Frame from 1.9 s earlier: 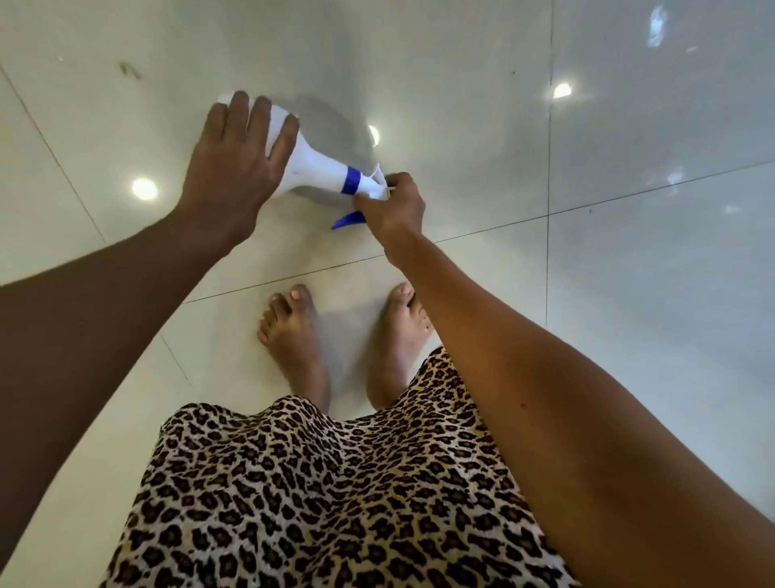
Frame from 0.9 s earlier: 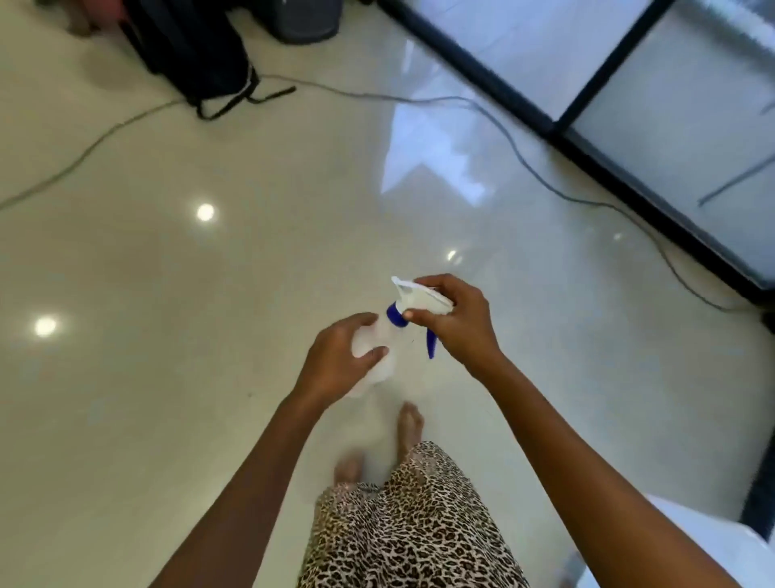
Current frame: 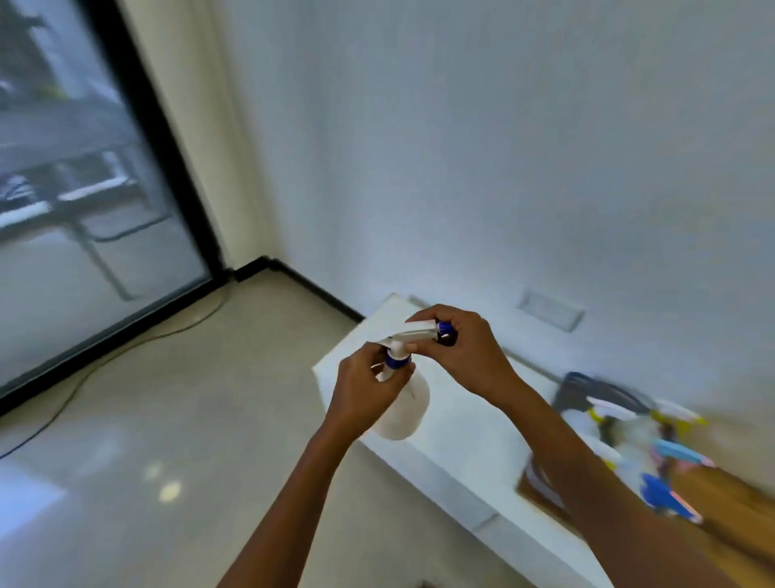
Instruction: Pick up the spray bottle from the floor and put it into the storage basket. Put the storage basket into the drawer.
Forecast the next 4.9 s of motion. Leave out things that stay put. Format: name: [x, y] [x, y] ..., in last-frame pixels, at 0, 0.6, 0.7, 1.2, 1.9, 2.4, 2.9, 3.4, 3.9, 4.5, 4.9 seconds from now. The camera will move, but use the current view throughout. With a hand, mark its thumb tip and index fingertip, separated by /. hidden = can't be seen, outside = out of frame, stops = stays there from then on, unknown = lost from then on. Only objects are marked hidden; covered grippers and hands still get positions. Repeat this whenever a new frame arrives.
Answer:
white spray bottle with dark blue collar and trigger: [398, 382] [575, 352] [584, 340] [633, 345] [607, 383] stops
left hand: [421, 360]/[412, 340] [598, 337]/[594, 321] [607, 328]/[605, 314] [613, 301]/[616, 295] [602, 316]/[607, 315] [592, 330]/[597, 329] [591, 338]/[597, 338] [618, 350]/[613, 355] [668, 357]/[649, 370] [624, 391]/[623, 397] [610, 381]/[614, 388]
right hand: [412, 344]/[417, 325] [608, 324]/[612, 312] [621, 315]/[620, 304] [680, 345]/[667, 332] [636, 384]/[623, 379] [629, 387]/[622, 377] [646, 384]/[650, 375] [655, 475]/[684, 483] [622, 525]/[608, 523] [597, 523]/[599, 511] [606, 521]/[606, 508]

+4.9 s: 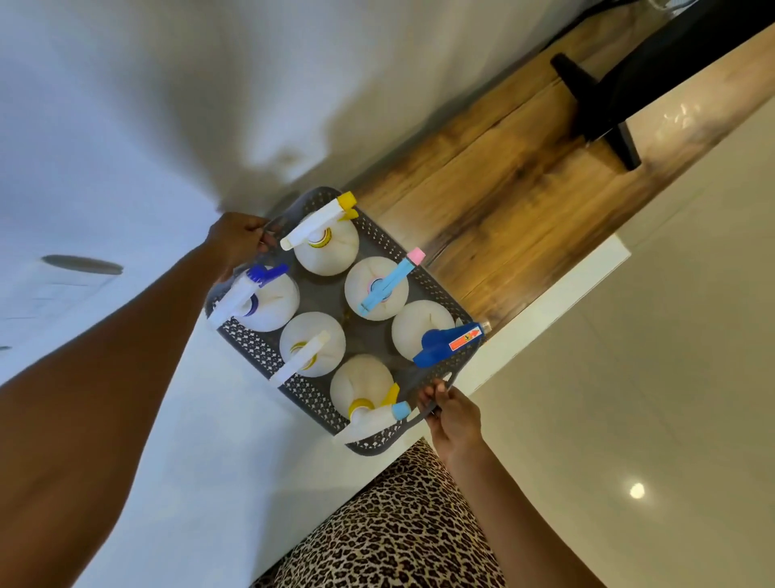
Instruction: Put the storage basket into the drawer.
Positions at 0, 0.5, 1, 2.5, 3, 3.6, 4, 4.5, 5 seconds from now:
grey perforated storage basket: [344, 318] [285, 418] [197, 553] [197, 492] stops
left hand: [260, 236]/[272, 226] [130, 430]/[146, 402] outside outside outside [250, 587]/[279, 548] [218, 557]/[256, 504] [221, 556]/[257, 506] [235, 578]/[272, 527]
right hand: [437, 388]/[427, 384] [403, 414]/[393, 421] [280, 488]/[266, 506] [282, 529]/[272, 524] outside [333, 498]/[319, 509] [318, 454]/[293, 463] [323, 457]/[297, 465] [338, 474]/[314, 484]

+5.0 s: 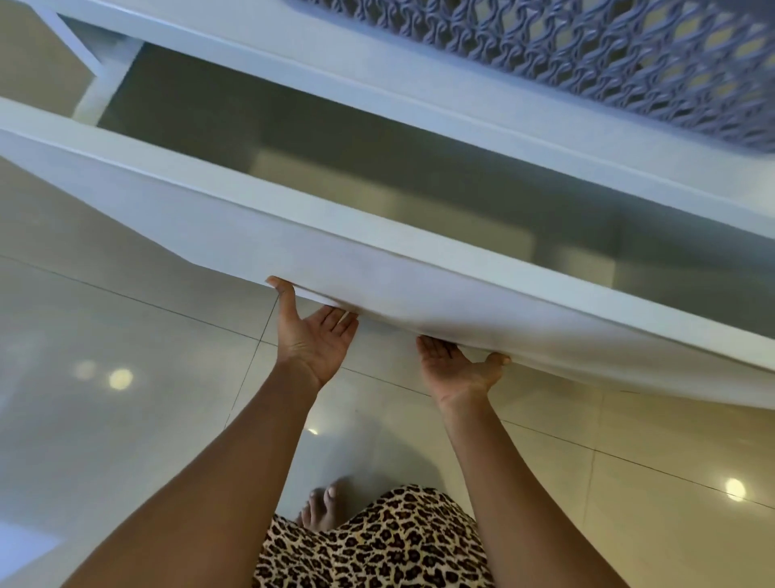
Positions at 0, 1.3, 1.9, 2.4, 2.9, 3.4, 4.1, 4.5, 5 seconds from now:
grey perforated storage basket: [581, 55] [581, 55] [581, 55] [581, 55] [581, 55] [581, 55] outside [547, 10] [455, 472]
white cabinet drawer: [394, 249] [474, 255] [410, 408] [380, 467] [384, 482] stops
left hand: [280, 270]/[342, 305] [326, 402]/[347, 234] outside/[225, 577] outside outside unknown
right hand: [506, 344]/[436, 328] [466, 419]/[551, 296] outside outside outside unknown

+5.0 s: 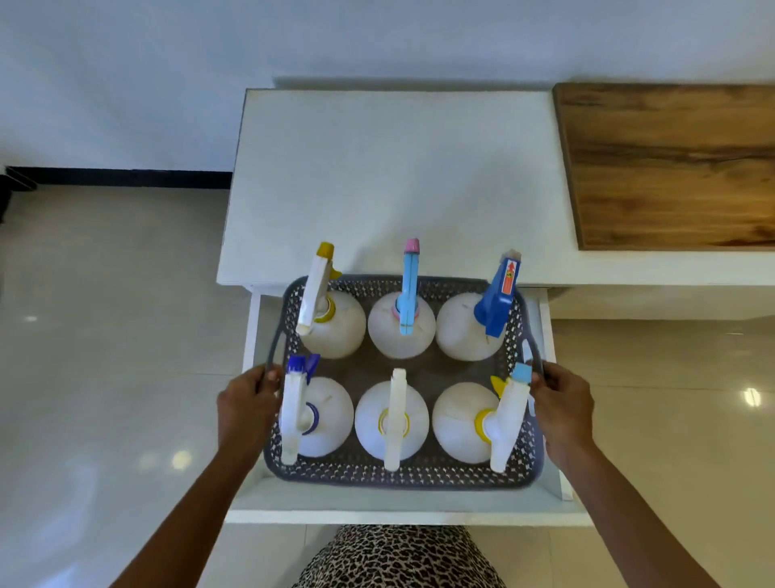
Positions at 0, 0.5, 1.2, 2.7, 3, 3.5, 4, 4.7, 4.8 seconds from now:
grey perforated storage basket: [404, 382] [401, 404] [397, 376] [397, 390] [397, 390] [397, 390] [397, 390] hidden hidden
white cabinet drawer: [406, 424] [406, 424] [406, 424] [406, 424] [396, 395] [396, 373] [395, 346] [396, 303] [395, 300]
left hand: [270, 372]/[282, 370] [294, 400]/[303, 396] [317, 385]/[321, 382] [370, 567]/[364, 517] outside/[363, 523] [396, 512]/[365, 443] [402, 444]/[371, 375] [402, 344]/[371, 291] [400, 342]/[371, 289]
right hand: [532, 371]/[521, 360] [505, 400]/[500, 396] [476, 382]/[477, 373] [417, 568]/[432, 518] [414, 559]/[429, 510] [413, 494]/[424, 447] [402, 419]/[424, 375] [400, 341]/[422, 291] [402, 336]/[423, 288]

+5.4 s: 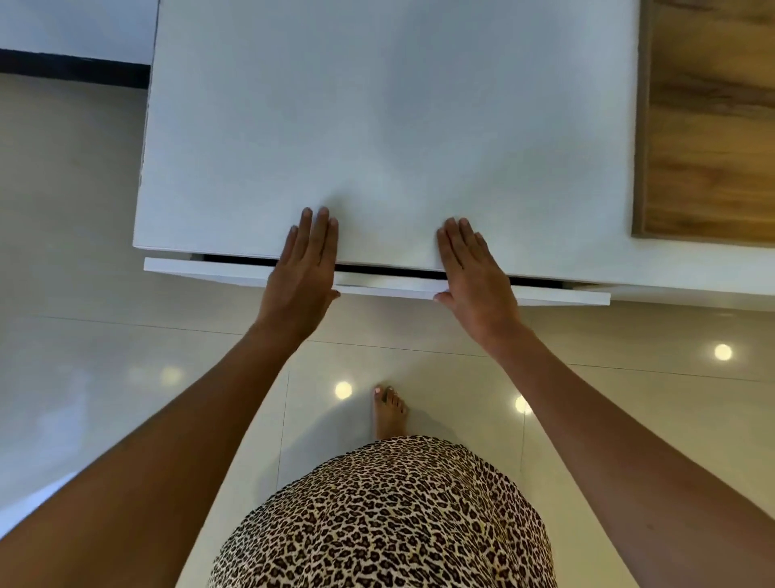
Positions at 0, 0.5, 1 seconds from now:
left hand: [329, 289]/[328, 219] [305, 266]/[322, 233] [314, 272]/[319, 217]

